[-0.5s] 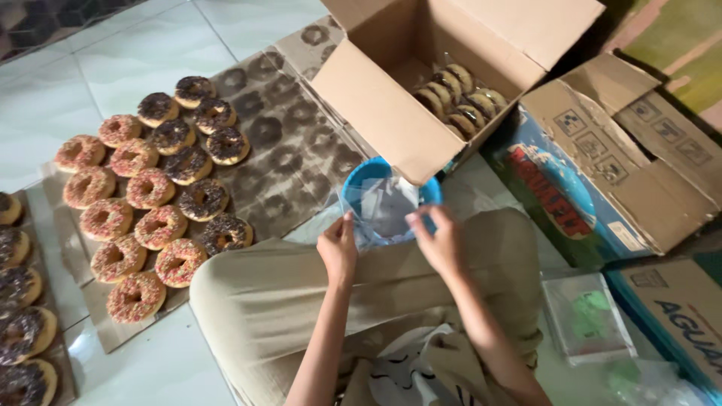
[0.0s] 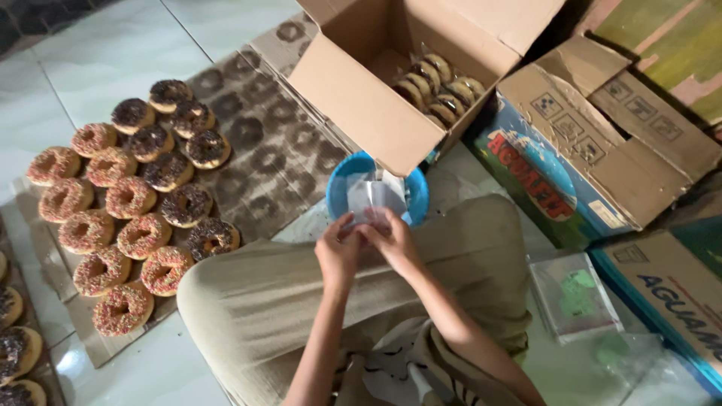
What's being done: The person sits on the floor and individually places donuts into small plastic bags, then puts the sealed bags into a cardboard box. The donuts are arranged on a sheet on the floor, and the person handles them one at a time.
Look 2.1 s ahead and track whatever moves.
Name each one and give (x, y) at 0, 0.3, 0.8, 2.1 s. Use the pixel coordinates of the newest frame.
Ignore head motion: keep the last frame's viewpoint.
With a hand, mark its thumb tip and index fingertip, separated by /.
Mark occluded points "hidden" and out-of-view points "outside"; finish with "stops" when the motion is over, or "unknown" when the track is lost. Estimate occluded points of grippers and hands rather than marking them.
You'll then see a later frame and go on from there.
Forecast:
small clear plastic bag: (370, 210) (374, 247) (388, 254) (357, 256)
left hand: (353, 230)/(344, 214) (370, 238)/(334, 189) (369, 228)/(347, 194) (366, 227)/(383, 224)
right hand: (368, 229)/(369, 216) (382, 250)/(377, 243) (423, 213)/(415, 211) (406, 231)/(371, 237)

